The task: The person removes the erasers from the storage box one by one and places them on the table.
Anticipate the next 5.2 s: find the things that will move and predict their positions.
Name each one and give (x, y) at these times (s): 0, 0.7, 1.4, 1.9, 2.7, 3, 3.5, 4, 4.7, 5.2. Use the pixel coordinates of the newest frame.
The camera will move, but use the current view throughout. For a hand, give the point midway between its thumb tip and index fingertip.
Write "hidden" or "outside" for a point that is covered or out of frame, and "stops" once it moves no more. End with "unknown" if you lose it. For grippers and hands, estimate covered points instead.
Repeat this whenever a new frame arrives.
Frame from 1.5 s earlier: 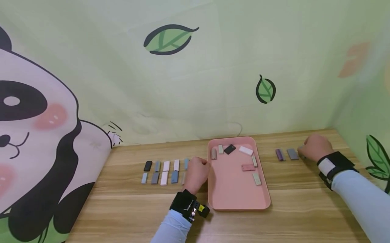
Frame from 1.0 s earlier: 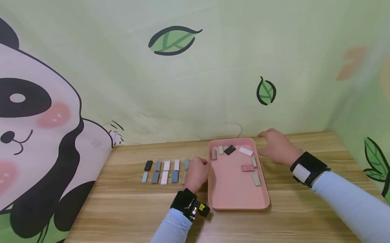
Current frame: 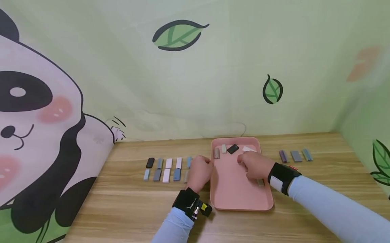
pink eraser: hidden (244, 171) (256, 152) (297, 141) (317, 153) stops
right hand: (238, 165) (238, 169) (247, 151) (284, 140) (304, 146) (304, 147) (304, 148) (285, 138) (237, 144) (237, 149)

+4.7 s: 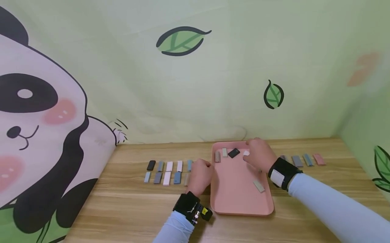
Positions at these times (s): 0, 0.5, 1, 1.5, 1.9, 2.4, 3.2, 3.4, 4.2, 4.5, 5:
white eraser: (247, 153) (245, 154) (244, 155) (244, 156) (243, 157) (261, 143) (322, 141) (331, 146) (332, 154) stops
right hand: (239, 148) (238, 153) (237, 155) (238, 155) (235, 155) (253, 141) (309, 141) (318, 146) (321, 152) (321, 152) (307, 142)

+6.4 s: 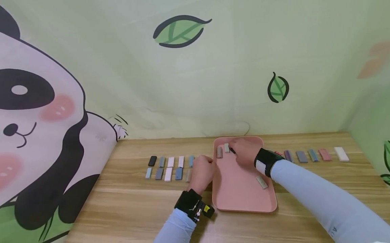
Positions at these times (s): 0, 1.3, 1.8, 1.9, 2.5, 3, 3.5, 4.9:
black eraser: (233, 151) (242, 163) (275, 149) (289, 147) (352, 162) (348, 165) (346, 165) (347, 169)
right hand: (226, 150) (237, 162) (264, 148) (278, 145) (336, 162) (333, 164) (331, 165) (225, 140)

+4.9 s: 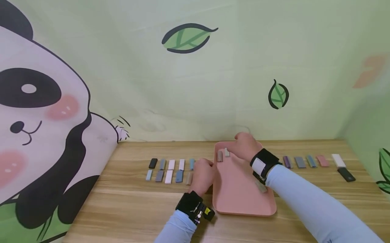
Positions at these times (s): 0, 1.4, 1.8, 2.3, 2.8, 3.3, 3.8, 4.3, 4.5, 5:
pale green eraser: (227, 153) hidden hidden hidden (268, 151) (331, 169) (332, 172) (331, 171) (332, 172) (334, 175)
right hand: (225, 144) (220, 149) (220, 147) (227, 155) (262, 150) (318, 168) (321, 170) (319, 172) (306, 165) (242, 150)

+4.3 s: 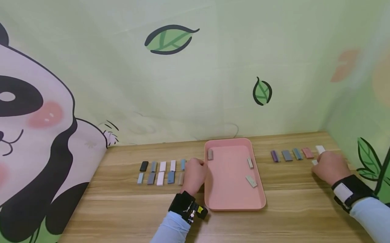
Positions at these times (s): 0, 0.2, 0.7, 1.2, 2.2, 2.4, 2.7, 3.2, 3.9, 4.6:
gray-brown eraser: (210, 155) (210, 155) (210, 155) (210, 156) (229, 152) (233, 151) (240, 150) (296, 150) (305, 163) hidden
right hand: (304, 165) (292, 158) (231, 147) (210, 151) (214, 154) (221, 154) (237, 148) (284, 147) (294, 159) (291, 158)

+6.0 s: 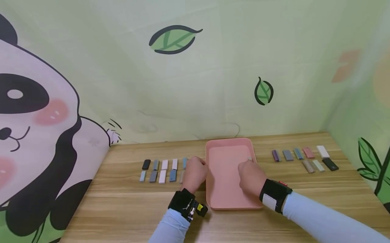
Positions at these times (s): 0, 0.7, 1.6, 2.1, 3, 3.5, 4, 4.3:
gray-green eraser: hidden hidden (248, 167) (286, 152) (295, 168) (294, 169) (296, 165) (296, 163)
right hand: (236, 173) (237, 174) (239, 164) (277, 153) (282, 160) (283, 161) (272, 153) (246, 151)

